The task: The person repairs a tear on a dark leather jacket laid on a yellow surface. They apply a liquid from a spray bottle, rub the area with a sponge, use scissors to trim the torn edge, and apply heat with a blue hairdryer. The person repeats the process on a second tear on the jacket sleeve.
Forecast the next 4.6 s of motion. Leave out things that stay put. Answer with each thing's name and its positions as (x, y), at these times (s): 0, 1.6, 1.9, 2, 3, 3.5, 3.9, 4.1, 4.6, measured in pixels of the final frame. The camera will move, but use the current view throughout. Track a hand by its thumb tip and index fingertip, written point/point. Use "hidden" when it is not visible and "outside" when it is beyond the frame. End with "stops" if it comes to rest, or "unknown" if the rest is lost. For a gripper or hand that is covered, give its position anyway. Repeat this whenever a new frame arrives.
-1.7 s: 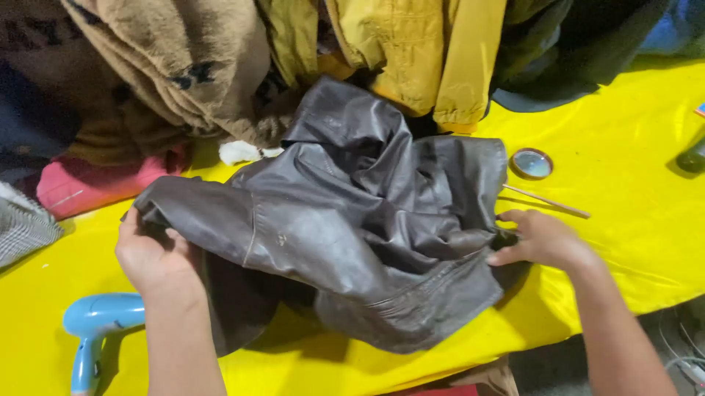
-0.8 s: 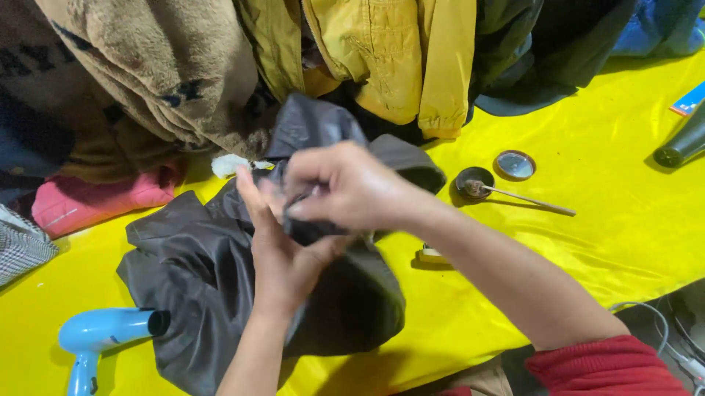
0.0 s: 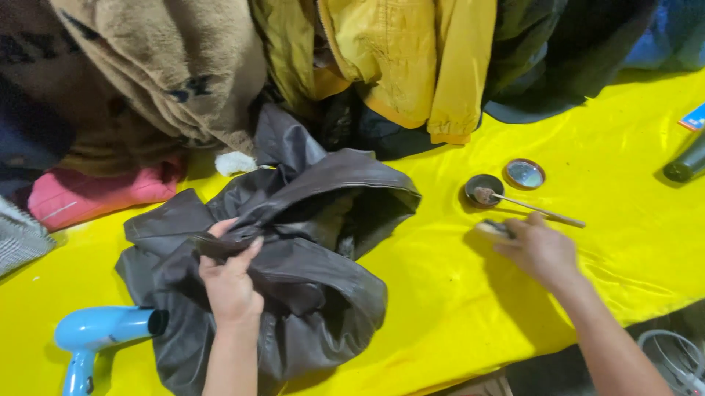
dark brown leather jacket: (275, 259) (287, 291) (295, 284) (279, 286) (248, 288) (244, 301) (247, 174) (233, 143) (241, 270)
pink thread snips: hidden hidden (298, 197) (281, 189) hidden hidden hidden hidden hidden
wooden brush with black bristles: (498, 230) hidden (499, 251) stops
left hand: (266, 238)/(232, 217) (205, 263)/(215, 260) (258, 349)/(223, 353) unknown
right hand: (494, 248)/(505, 227) (367, 249)/(371, 245) (308, 214)/(282, 162) (291, 192)/(266, 165) (299, 198)/(292, 170) (271, 245)/(294, 235) unknown

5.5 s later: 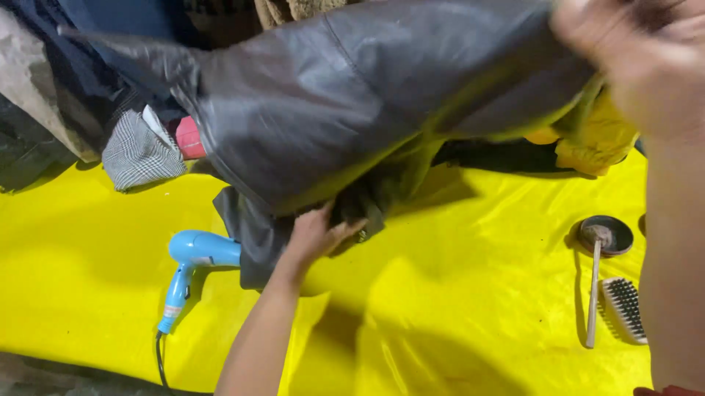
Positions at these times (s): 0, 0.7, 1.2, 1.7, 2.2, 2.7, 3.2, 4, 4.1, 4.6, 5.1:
dark brown leather jacket: (342, 126) (325, 185) (342, 217) (354, 220) (354, 228) (360, 222) (351, 229) stops
pink thread snips: hidden (453, 182) (461, 229) (484, 212) (397, 229) (387, 245) (400, 243) (477, 273) (496, 270) (542, 275) (542, 275)
left hand: (363, 222)/(343, 196) (335, 261)/(335, 188) (356, 293)/(350, 261) (356, 267)/(334, 202) (343, 280)/(328, 252) (345, 280)/(341, 285) (348, 299)/(344, 288) (382, 347)/(344, 283) (382, 346)/(351, 286) (380, 350)/(359, 287) (349, 309)/(380, 277)
right hand: (563, 4)/outside (447, 167)/(447, 167) (465, 241)/(467, 230) (491, 225)/(493, 214) (383, 241)/(403, 238) (369, 267)/(369, 250) (385, 264)/(392, 241) (469, 287)/(466, 272) (491, 280)/(490, 264) (623, 263)/(639, 249) (650, 292)/(664, 271)

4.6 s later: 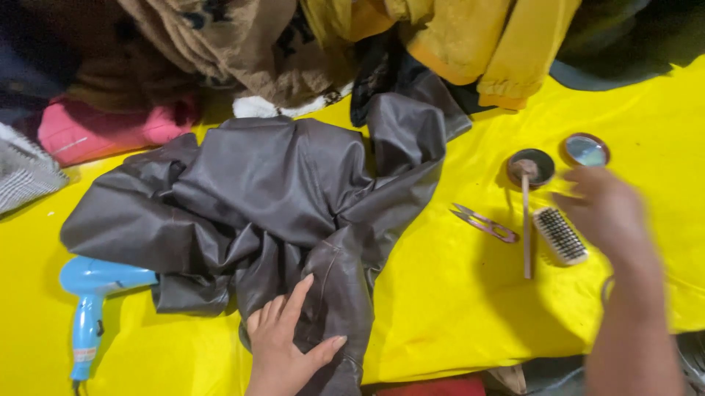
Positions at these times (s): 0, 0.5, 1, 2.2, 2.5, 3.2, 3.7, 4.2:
dark brown leather jacket: (281, 215) (281, 215) (281, 215) (281, 215) (281, 215) (281, 215) (291, 225) (290, 227)
wooden stick with sponge tip: (527, 218) (527, 218) (527, 218) (366, 305) (371, 291) (356, 345) (366, 322) (373, 327)
left hand: (342, 339)/(308, 280) (299, 308)/(327, 265) (306, 302)/(345, 249) (327, 262)/(362, 254) (332, 262)/(365, 251) (333, 258)/(366, 248) (345, 368)/(305, 303) (350, 364)/(303, 295)
right hand: (556, 196)/(568, 179) (581, 218)/(589, 196) (522, 199)/(534, 179) (355, 304)/(331, 293) (368, 288)/(347, 273) (330, 348)/(301, 340) (361, 345)/(305, 340) (365, 348)/(318, 337)

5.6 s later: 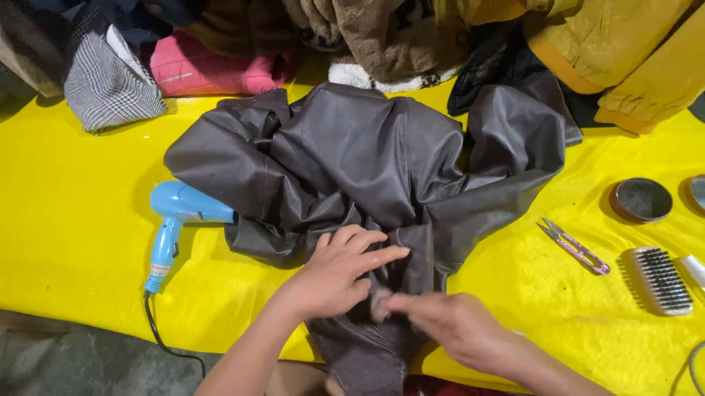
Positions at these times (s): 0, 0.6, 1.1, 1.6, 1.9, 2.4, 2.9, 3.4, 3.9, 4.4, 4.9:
wooden stick with sponge tip: (443, 320) (476, 290) (463, 290) (451, 310) (432, 326) (453, 298) (436, 321) (453, 298) (439, 319) (460, 290) (435, 327)
left hand: (357, 283)/(404, 253) (383, 337)/(402, 239) (383, 269)/(394, 221) (399, 246)/(368, 256) (404, 236)/(369, 237) (404, 233)/(390, 247) (403, 235)/(377, 234) (402, 228)/(406, 228) stops
right hand: (410, 315)/(382, 311) (454, 286)/(411, 254) (427, 290)/(400, 254) (417, 299)/(388, 282) (401, 317)/(371, 314) (423, 285)/(396, 268) (395, 313)/(368, 301) (415, 289)/(390, 271) (399, 306)/(368, 298) (427, 280)/(405, 261) (404, 321)/(374, 308)

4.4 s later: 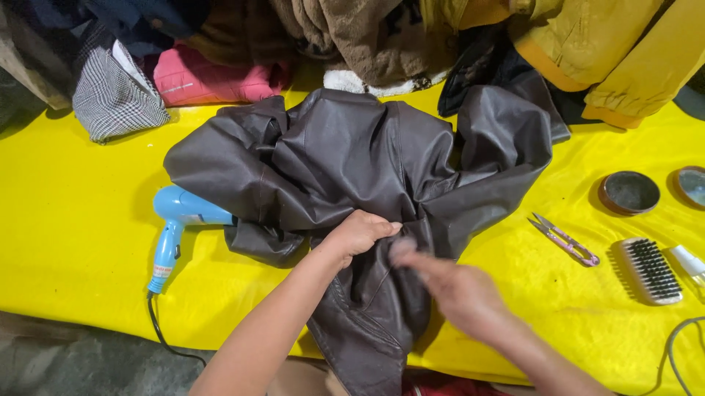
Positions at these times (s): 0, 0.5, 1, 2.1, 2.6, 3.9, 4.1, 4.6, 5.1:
dark brown leather jacket: (356, 204) (358, 203) (361, 207) (359, 204) (357, 193) (352, 188) (352, 188) (339, 194) (355, 205)
wooden stick with sponge tip: (454, 286) (430, 323) (434, 328) (444, 303) (650, 193) (703, 226) (704, 223) (677, 219) (677, 219)
wooden brush with black bristles: (651, 271) (651, 271) (651, 271) (651, 271) (651, 271) (651, 271) (651, 271) (661, 275) (626, 269)
left hand: (397, 228)/(401, 230) (395, 228)/(400, 229) (371, 270)/(343, 276) (370, 266)/(351, 270) (362, 257)/(348, 266) (380, 344)/(341, 298) (393, 345)/(343, 294) (322, 359)/(316, 343) (349, 338)/(340, 341)
right hand: (422, 277)/(401, 259) (400, 317)/(371, 305) (405, 326)/(371, 313) (416, 296)/(391, 290) (598, 202)/(574, 173) (661, 223)/(663, 215) (661, 216)/(669, 204) (666, 277)/(684, 263) (619, 287)/(643, 269)

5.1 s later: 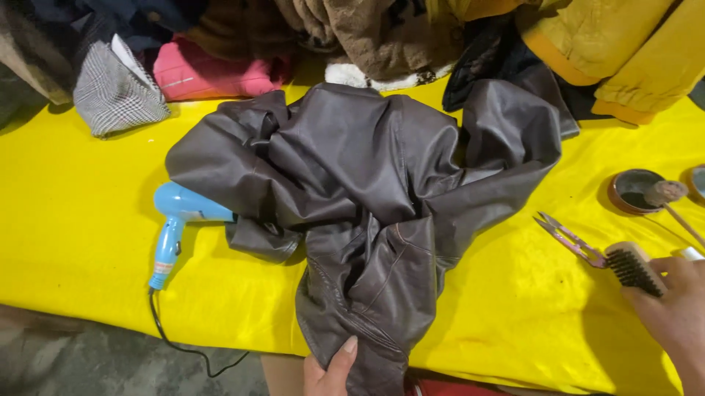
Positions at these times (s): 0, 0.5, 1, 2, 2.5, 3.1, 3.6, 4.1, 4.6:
wooden brush with black bristles: (636, 271) (412, 245) (441, 246) (434, 249) (458, 222) (377, 309) (424, 242) (382, 281) (435, 233)
left hand: (351, 338)/(342, 341) (346, 338)/(323, 300) (344, 309)/(339, 278) (348, 324)/(320, 289) (344, 320)/(315, 288) (348, 334)/(330, 286) (345, 329)/(321, 288) (351, 331)/(344, 298) (348, 334)/(338, 297)
right hand: (628, 289)/(652, 271) (421, 272)/(415, 239) (440, 264)/(443, 236) (426, 263)/(417, 238) (451, 247)/(441, 217) (386, 314)/(366, 297) (414, 256)/(400, 241) (383, 296)/(370, 283) (424, 258)/(416, 239)

